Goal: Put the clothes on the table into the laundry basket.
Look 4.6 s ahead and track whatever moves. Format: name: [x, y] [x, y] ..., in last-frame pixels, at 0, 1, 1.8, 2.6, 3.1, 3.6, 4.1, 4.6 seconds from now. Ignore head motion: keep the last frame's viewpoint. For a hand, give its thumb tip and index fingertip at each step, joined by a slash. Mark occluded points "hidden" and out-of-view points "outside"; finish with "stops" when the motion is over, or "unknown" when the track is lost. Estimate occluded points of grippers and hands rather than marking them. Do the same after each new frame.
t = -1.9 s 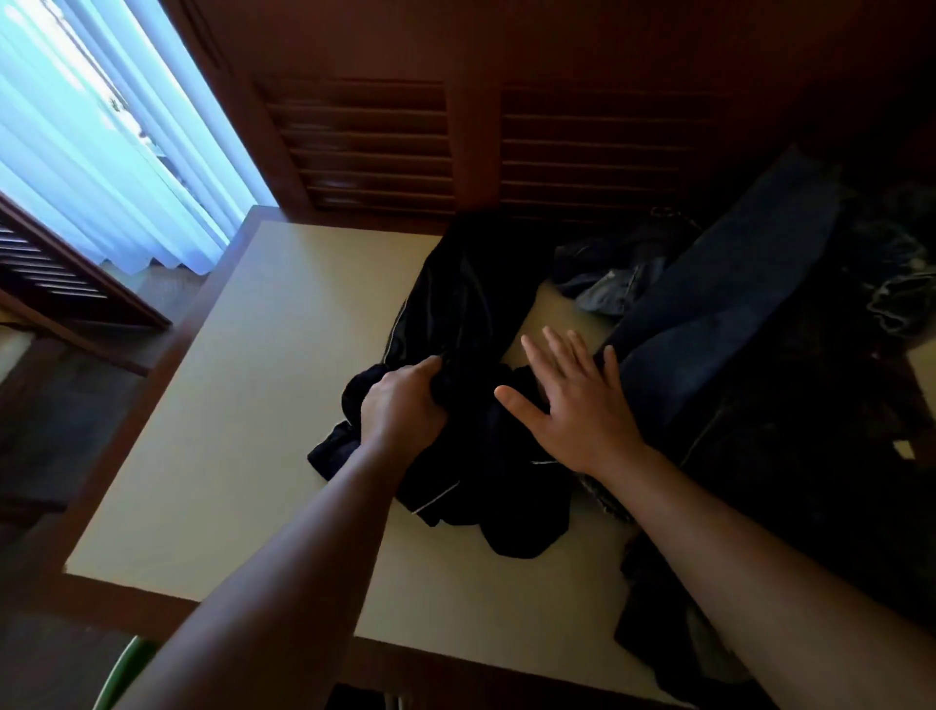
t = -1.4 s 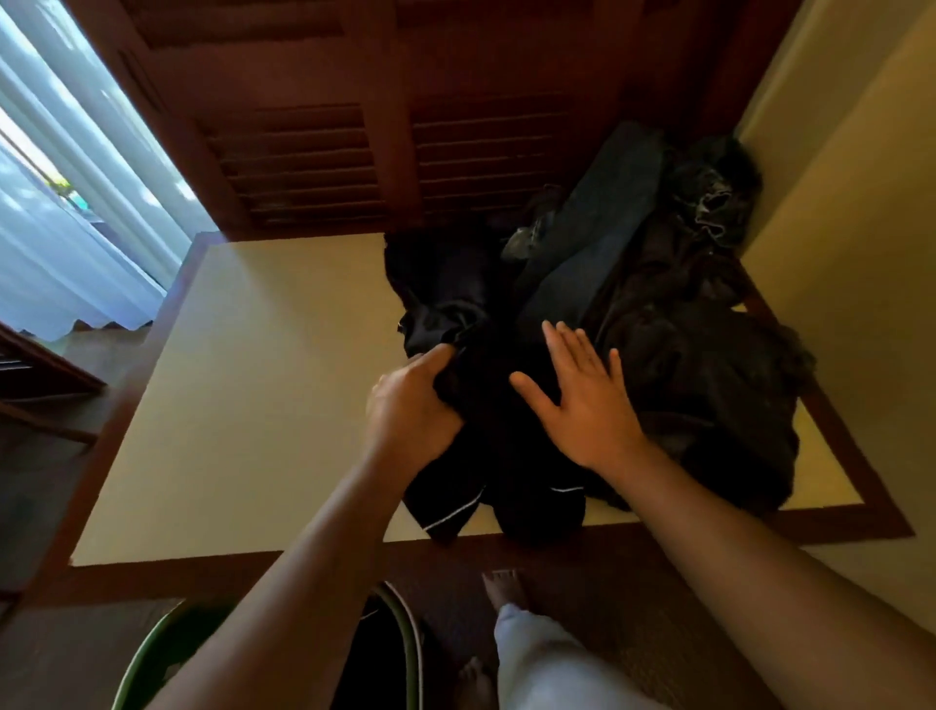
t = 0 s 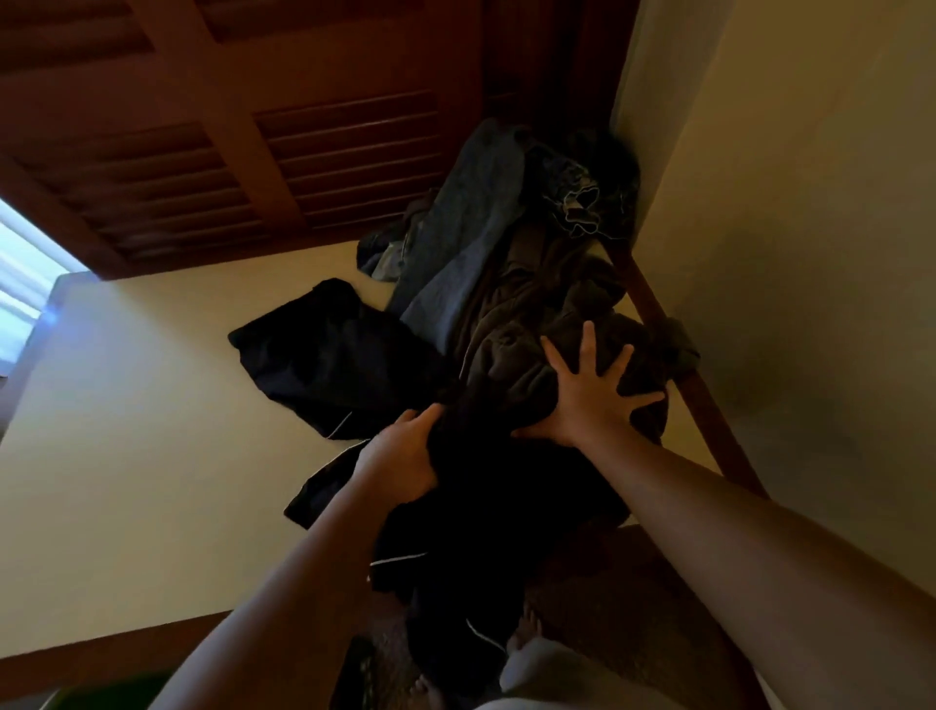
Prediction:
black pants with white piping: [417, 447] [353, 453] [360, 485] [279, 624] outside outside outside outside
gray-olive trousers: [548, 351] [514, 434] [528, 401] [422, 588] outside outside outside outside
left hand: [446, 467]/[451, 409] [336, 471]/[336, 421] [337, 498]/[330, 452] [174, 671]/[155, 600] outside outside outside outside
right hand: [508, 442]/[543, 337] [488, 474]/[507, 450] [490, 499]/[503, 402] [379, 654]/[404, 616] outside outside outside outside

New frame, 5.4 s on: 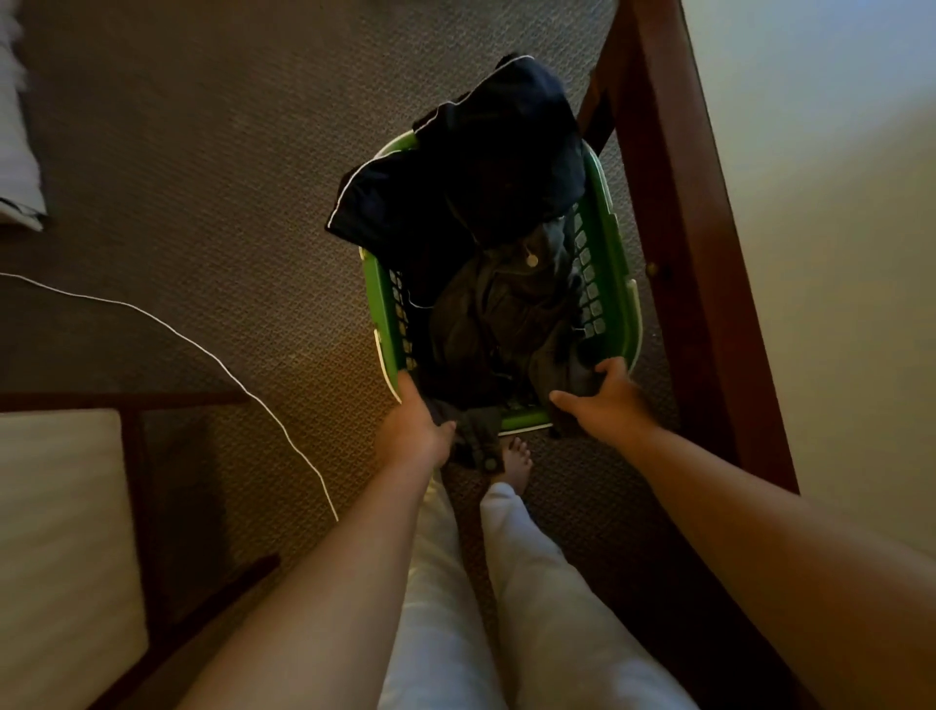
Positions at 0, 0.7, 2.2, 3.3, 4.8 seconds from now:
black pants with white piping: [461, 183] [461, 183] [461, 183] [473, 230] [476, 255]
gray-olive trousers: [505, 337] [497, 333] [491, 301] [495, 333] [494, 345]
left hand: [449, 422]/[398, 367] [458, 332]/[439, 298] [462, 266]/[437, 221] [481, 329]/[459, 224] [488, 334]/[460, 269]
right hand: [552, 395]/[594, 370] [525, 324]/[524, 268] [488, 242]/[489, 199] [478, 310]/[488, 229] [484, 356]/[498, 275]

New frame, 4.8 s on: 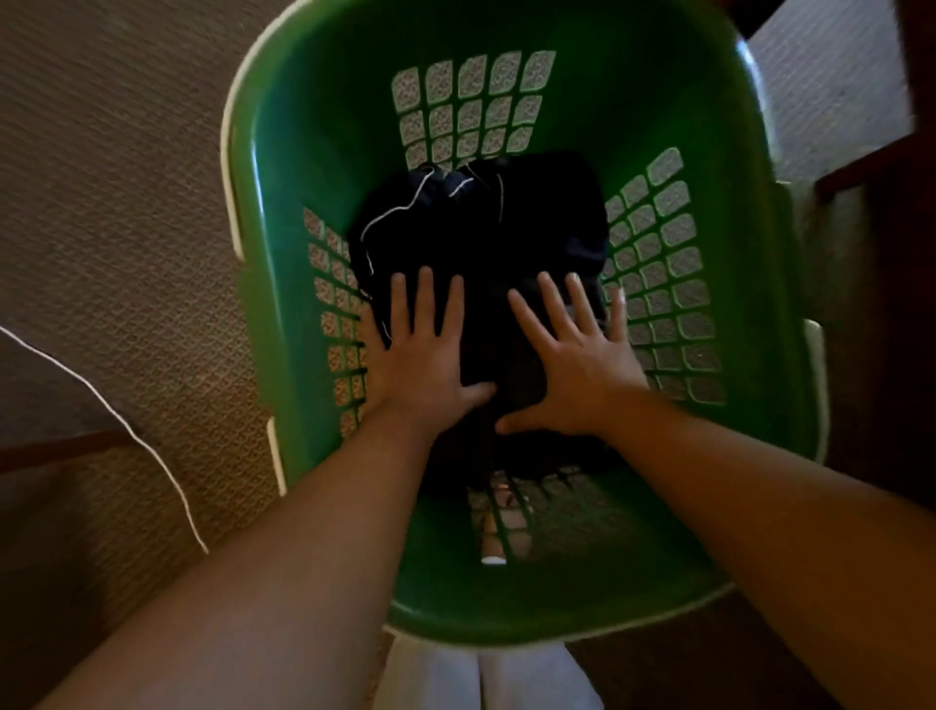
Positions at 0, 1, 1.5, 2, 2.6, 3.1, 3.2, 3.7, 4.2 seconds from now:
black pants with white piping: [483, 249] [476, 258] [477, 261] [528, 233] [528, 233] hidden hidden hidden hidden
gray-olive trousers: [512, 410] [504, 394] [508, 401] [551, 423] [551, 423] hidden hidden hidden hidden
left hand: [498, 384]/[454, 272] [519, 438]/[478, 327] [519, 439]/[478, 326] [655, 412]/[620, 257] unknown
right hand: [495, 429]/[520, 286] [518, 447]/[503, 332] [517, 451]/[498, 336] [604, 492]/[701, 315] unknown

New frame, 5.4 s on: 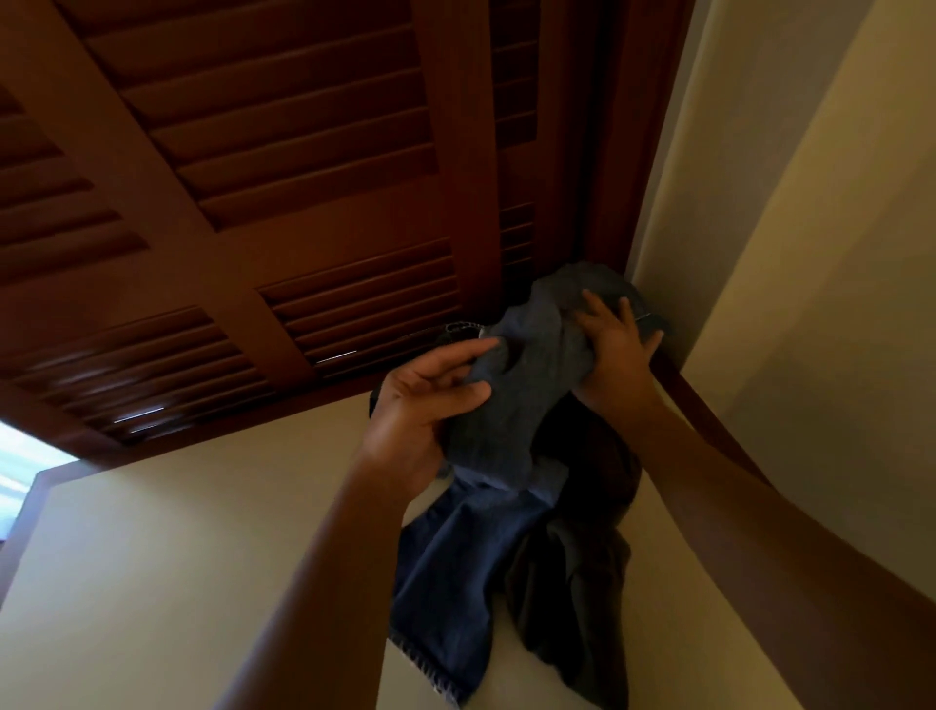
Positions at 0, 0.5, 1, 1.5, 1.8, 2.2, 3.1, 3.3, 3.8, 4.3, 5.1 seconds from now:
blue jeans: [519, 395] [531, 414] [522, 407] [515, 422] [397, 425] [349, 509] [334, 543] [331, 556] outside outside outside
dark brown trousers: [578, 527] [578, 527] [578, 527] [578, 527] [578, 527] [548, 542] [529, 591] [536, 589] outside outside outside
left hand: [482, 392]/[487, 347] [556, 394]/[493, 331] [643, 506]/[600, 390] [548, 460]/[541, 409] [391, 490]/[356, 429] [327, 590]/[292, 540] [292, 646]/[257, 595] [289, 679]/[246, 629] outside unknown
right hand: [543, 357]/[556, 311] [618, 454]/[576, 374] [621, 438]/[628, 364] [568, 480]/[608, 368] [499, 517]/[538, 401] [446, 525]/[475, 434] [431, 632]/[454, 536] [465, 615]/[471, 556] outside outside outside

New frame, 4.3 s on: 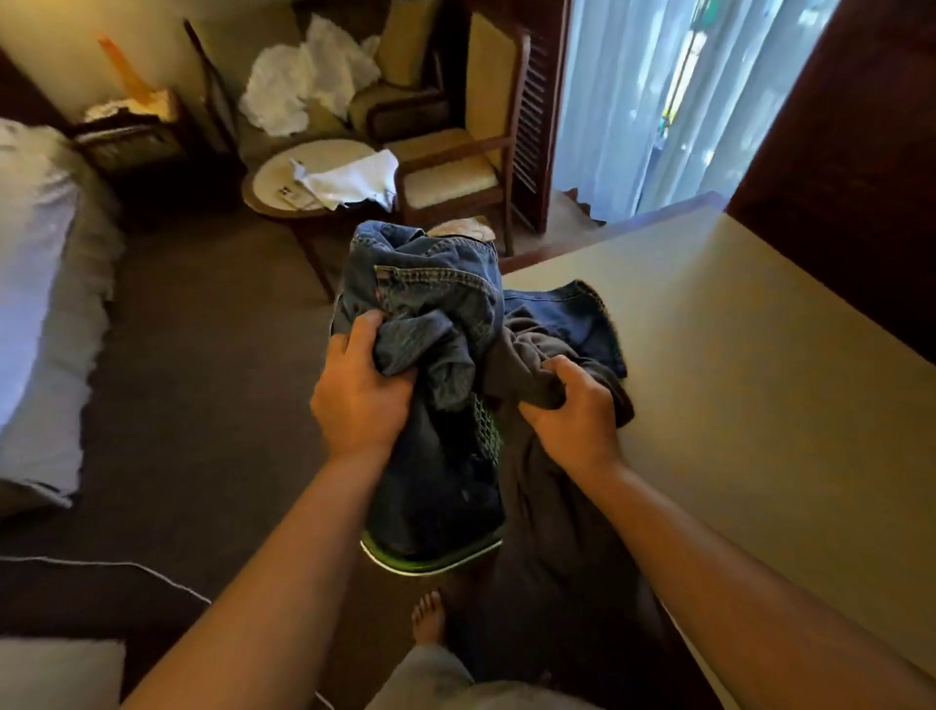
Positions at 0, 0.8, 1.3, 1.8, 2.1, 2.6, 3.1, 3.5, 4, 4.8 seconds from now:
blue jeans: [427, 337] [375, 394] [372, 400] [372, 400] [368, 401] [402, 423] [424, 446] [436, 464] [432, 461] [426, 455]
dark brown trousers: [556, 454] [458, 435] [472, 490] stops
left hand: [412, 360]/[386, 318] [367, 392]/[352, 368] [350, 399]/[347, 376] [337, 388]/[316, 383] [347, 409]/[337, 407] [402, 451]/[399, 448] [431, 472]/[406, 414] [445, 474]/[412, 437] [438, 486]/[410, 439] [438, 530]/[416, 474]
right hand: [522, 404]/[532, 380] [402, 397]/[411, 369] [386, 407]/[394, 376] [362, 384]/[364, 353] [378, 391]/[370, 375] [445, 432]/[436, 413] [443, 475]/[422, 415] [446, 467]/[424, 428] [445, 482]/[428, 428] [467, 517]/[451, 471]

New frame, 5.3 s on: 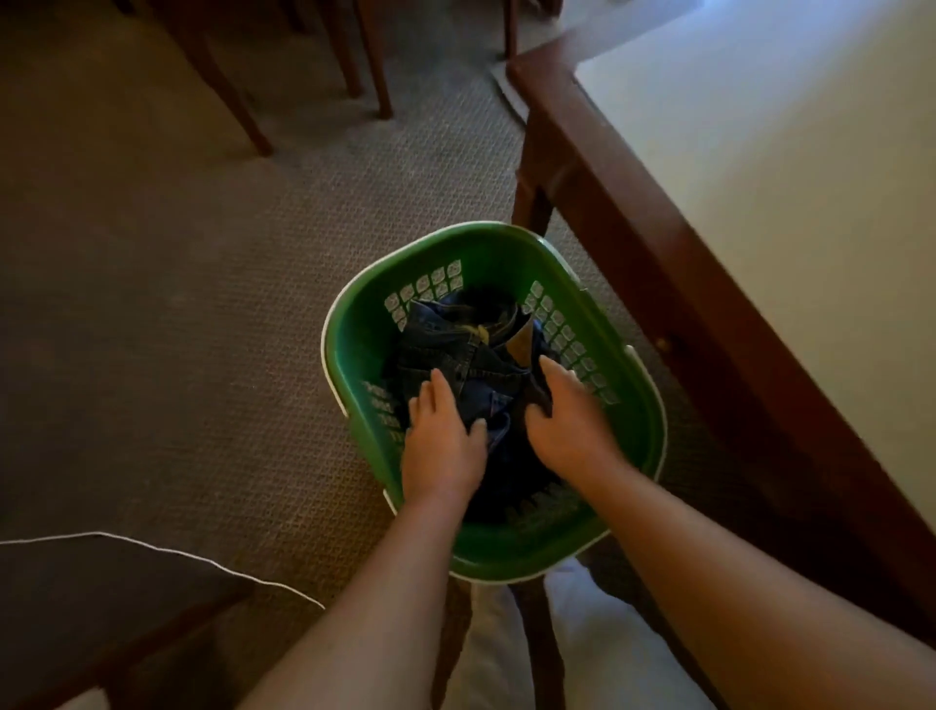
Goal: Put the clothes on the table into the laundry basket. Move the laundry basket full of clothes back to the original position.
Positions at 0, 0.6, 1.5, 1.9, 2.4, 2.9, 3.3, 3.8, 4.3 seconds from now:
green laundry basket: [493, 400] [493, 400] [493, 398] [499, 405] [494, 411] [381, 389] [335, 300] [373, 165] [397, 125]
left hand: [482, 417]/[430, 365] [521, 432]/[483, 342] [404, 310]/[408, 253] [422, 299]/[427, 234] [376, 268]/[375, 259] [213, 223]/[203, 212] [115, 121]/[103, 103] outside outside
right hand: [531, 403]/[542, 353] [571, 485]/[608, 408] [583, 506]/[589, 526] [561, 520]/[575, 549] [570, 534]/[557, 573] [444, 486]/[417, 543] [348, 320]/[336, 373] [368, 183]/[353, 230] [402, 84]/[376, 126]

